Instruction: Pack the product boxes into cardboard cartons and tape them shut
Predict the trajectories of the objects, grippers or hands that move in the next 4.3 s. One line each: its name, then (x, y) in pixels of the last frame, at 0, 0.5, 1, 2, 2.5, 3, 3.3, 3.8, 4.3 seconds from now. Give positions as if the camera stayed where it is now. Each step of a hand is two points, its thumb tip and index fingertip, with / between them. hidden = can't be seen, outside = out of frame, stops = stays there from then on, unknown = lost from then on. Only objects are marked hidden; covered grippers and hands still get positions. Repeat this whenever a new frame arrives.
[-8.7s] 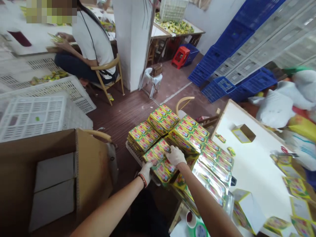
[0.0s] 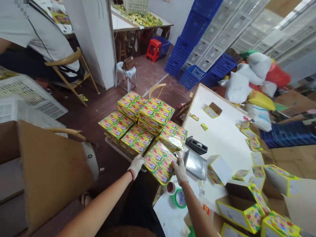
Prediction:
yellow-green product box with white base: (161, 162) (149, 182) outside outside outside stops
yellow-green product box with white base: hidden hidden hidden hidden (148, 160) (156, 168) (161, 181) outside (22, 215)
left hand: (149, 156)/(146, 155) (113, 176)/(121, 183) unknown
right hand: (173, 163)/(175, 159) (175, 178)/(170, 161) outside outside (132, 148)/(130, 149) (168, 177)/(167, 172) (186, 192)/(175, 174) outside/(2, 145) (35, 201)/(53, 177)

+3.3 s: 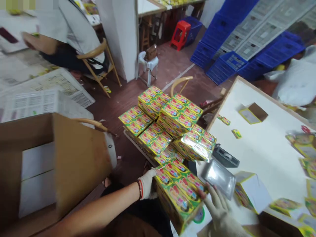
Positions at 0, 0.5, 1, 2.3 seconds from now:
yellow-green product box with white base: (180, 193) outside (56, 189) (60, 178)
left hand: (162, 173)/(164, 179) outside outside unknown
right hand: (209, 214)/(197, 189) outside/(26, 146) (67, 179)/(81, 161) unknown

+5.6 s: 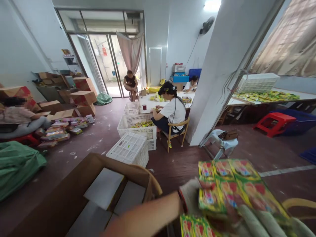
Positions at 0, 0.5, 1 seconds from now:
yellow-green product box with white base: (235, 191) (119, 187) (130, 198)

